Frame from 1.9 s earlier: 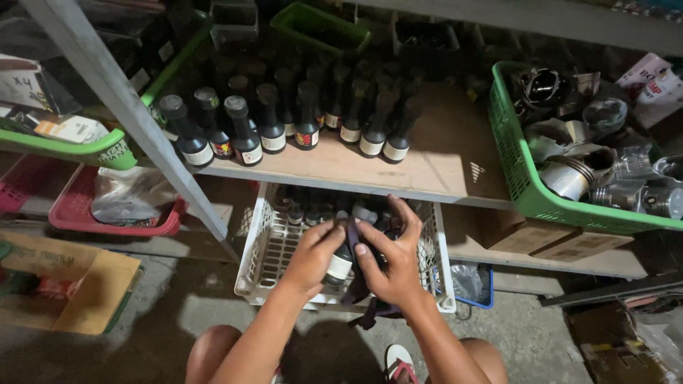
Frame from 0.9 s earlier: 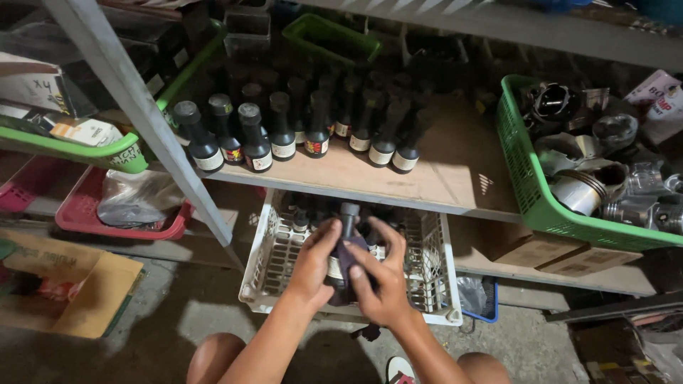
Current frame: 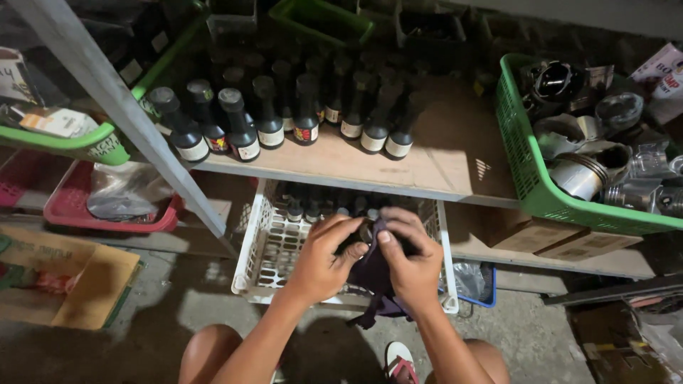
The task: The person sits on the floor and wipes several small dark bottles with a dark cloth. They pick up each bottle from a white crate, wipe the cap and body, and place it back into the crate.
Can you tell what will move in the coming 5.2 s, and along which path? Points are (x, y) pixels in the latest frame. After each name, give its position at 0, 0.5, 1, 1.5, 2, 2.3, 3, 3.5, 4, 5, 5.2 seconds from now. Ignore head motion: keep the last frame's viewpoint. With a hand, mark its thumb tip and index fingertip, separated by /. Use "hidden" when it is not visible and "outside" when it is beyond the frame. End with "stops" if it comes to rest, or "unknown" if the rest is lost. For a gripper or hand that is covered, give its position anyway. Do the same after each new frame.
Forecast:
right hand: (379, 234)/(381, 223) (375, 232)/(379, 229) (379, 230)/(380, 232) (375, 240)/(380, 246) (381, 237)/(381, 239) (376, 234)/(379, 233) (371, 239)/(374, 241) (372, 238)/(377, 245) (399, 231)/(402, 227) (373, 240)/(377, 238) (370, 240)/(374, 241)

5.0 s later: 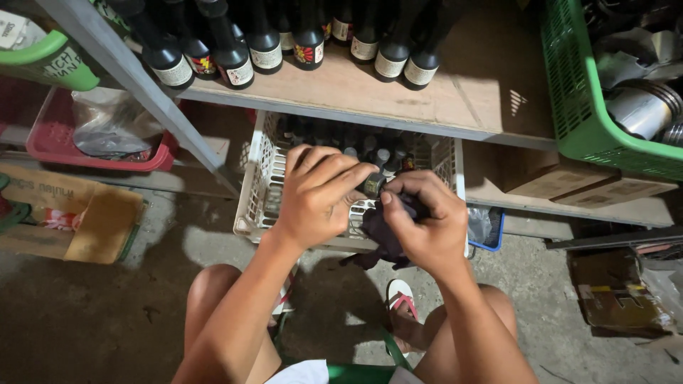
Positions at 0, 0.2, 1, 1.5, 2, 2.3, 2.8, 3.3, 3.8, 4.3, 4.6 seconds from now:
dark purple cloth: (384, 234) (386, 233) (382, 234) (381, 235) (383, 234) (388, 233) (384, 235) (381, 227) (389, 234) (377, 231) (361, 224)
small dark bottle with white label: (368, 188) (370, 185) (368, 192) (367, 203) (367, 204) (368, 205) (364, 205) (355, 171) (345, 161) (334, 166) (329, 161)
left hand: (377, 192)/(375, 170) (370, 181)/(373, 168) (378, 200)/(376, 176) (373, 218)/(375, 196) (376, 222)/(372, 201) (369, 219)/(373, 205) (351, 200)/(363, 201) (357, 185)/(370, 177) (351, 178)/(347, 154) (335, 175)/(337, 164) (323, 172)/(327, 166)
right hand: (383, 193)/(388, 191) (380, 193)/(385, 194) (388, 191)/(389, 190) (382, 197)/(384, 194) (385, 199)/(382, 196) (403, 192)/(392, 187) (405, 200)/(391, 193) (406, 178)/(389, 176) (390, 184)/(381, 169) (348, 180)/(340, 167) (332, 177)/(326, 163)

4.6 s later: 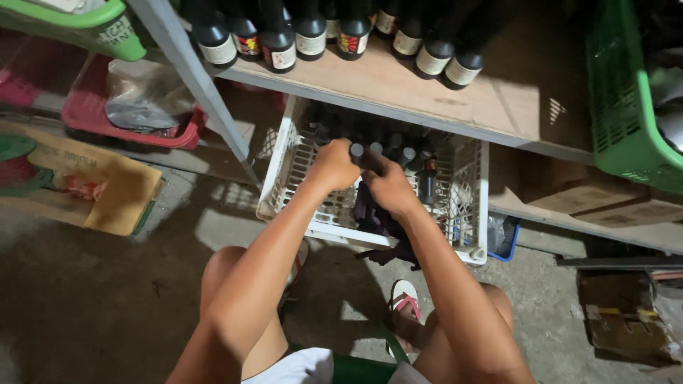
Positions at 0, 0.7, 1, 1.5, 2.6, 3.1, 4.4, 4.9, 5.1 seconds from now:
dark purple cloth: (382, 222) (408, 215) (434, 230) (442, 232) (418, 222) (420, 219) (428, 234) (424, 216) (424, 213)
small dark bottle with white label: (466, 60) (466, 60) (466, 60) (470, 84) (434, 168) (441, 172) (442, 186) (418, 190) (411, 187)
left hand: (350, 166)/(353, 160) (389, 143)/(398, 126) (463, 113)/(458, 75) (460, 116)/(450, 75) (428, 201)/(421, 174) (416, 204)/(416, 162) (435, 220)/(428, 184) (422, 205)/(421, 178) (419, 194)/(413, 182)
right hand: (359, 172)/(354, 157) (422, 161)/(403, 135) (478, 124)/(516, 69) (481, 131)/(495, 74) (446, 188)/(472, 146) (432, 176)/(432, 163) (521, 171)/(474, 155) (472, 160)/(455, 168) (453, 170)/(441, 158)

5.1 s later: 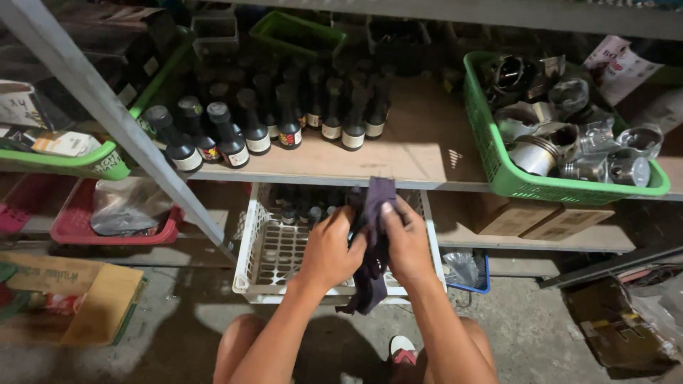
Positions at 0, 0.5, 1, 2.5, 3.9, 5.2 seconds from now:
dark purple cloth: (374, 243) (371, 241) (378, 243) (372, 270) stops
left hand: (367, 230)/(360, 222) (370, 232)/(368, 227) (370, 218)/(369, 197) (364, 219)/(364, 199) (365, 223)/(365, 205) (355, 216)/(362, 205)
right hand: (384, 207)/(377, 201) (390, 196)/(376, 219) (397, 199)/(407, 186) (369, 223)/(368, 210) (371, 215)/(373, 210) (366, 220)/(368, 219)

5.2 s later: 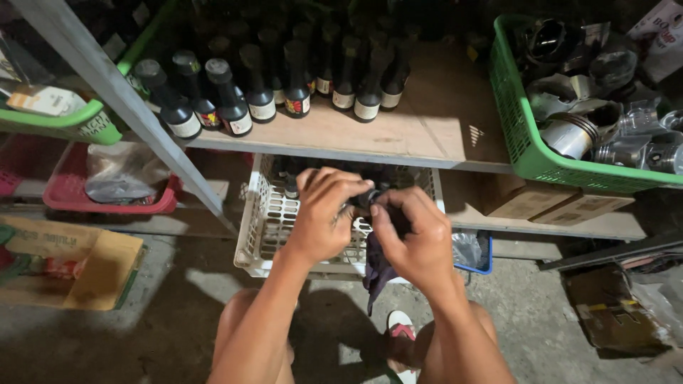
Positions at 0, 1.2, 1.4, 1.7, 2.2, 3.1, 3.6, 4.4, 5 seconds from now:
left hand: (362, 200)/(371, 188) (378, 214)/(373, 193) (380, 213)/(375, 191) (379, 212)/(379, 192) (374, 205)/(376, 189) stops
right hand: (376, 206)/(378, 205) (383, 203)/(384, 194) (386, 202)/(384, 200) (388, 199)/(385, 197) (386, 197)/(385, 194) (400, 200)/(396, 200) (384, 208)/(389, 205) (391, 200)/(390, 199) (392, 199)/(392, 197)

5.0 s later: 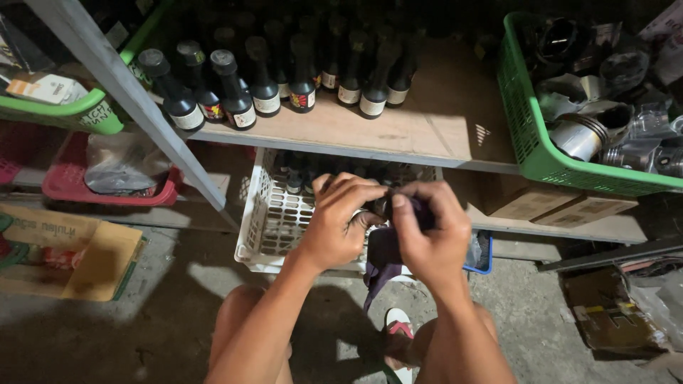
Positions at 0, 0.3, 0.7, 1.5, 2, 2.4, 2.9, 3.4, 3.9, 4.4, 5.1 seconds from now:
right hand: (399, 198)/(399, 196) (396, 200)/(397, 201) (388, 206)/(388, 206) (393, 205)/(395, 198) (390, 205)/(390, 198) (385, 209)/(387, 206) (405, 200)/(402, 195) (400, 211)/(402, 196) (394, 207)/(396, 201) (393, 202)/(394, 199) (388, 208)/(391, 208)

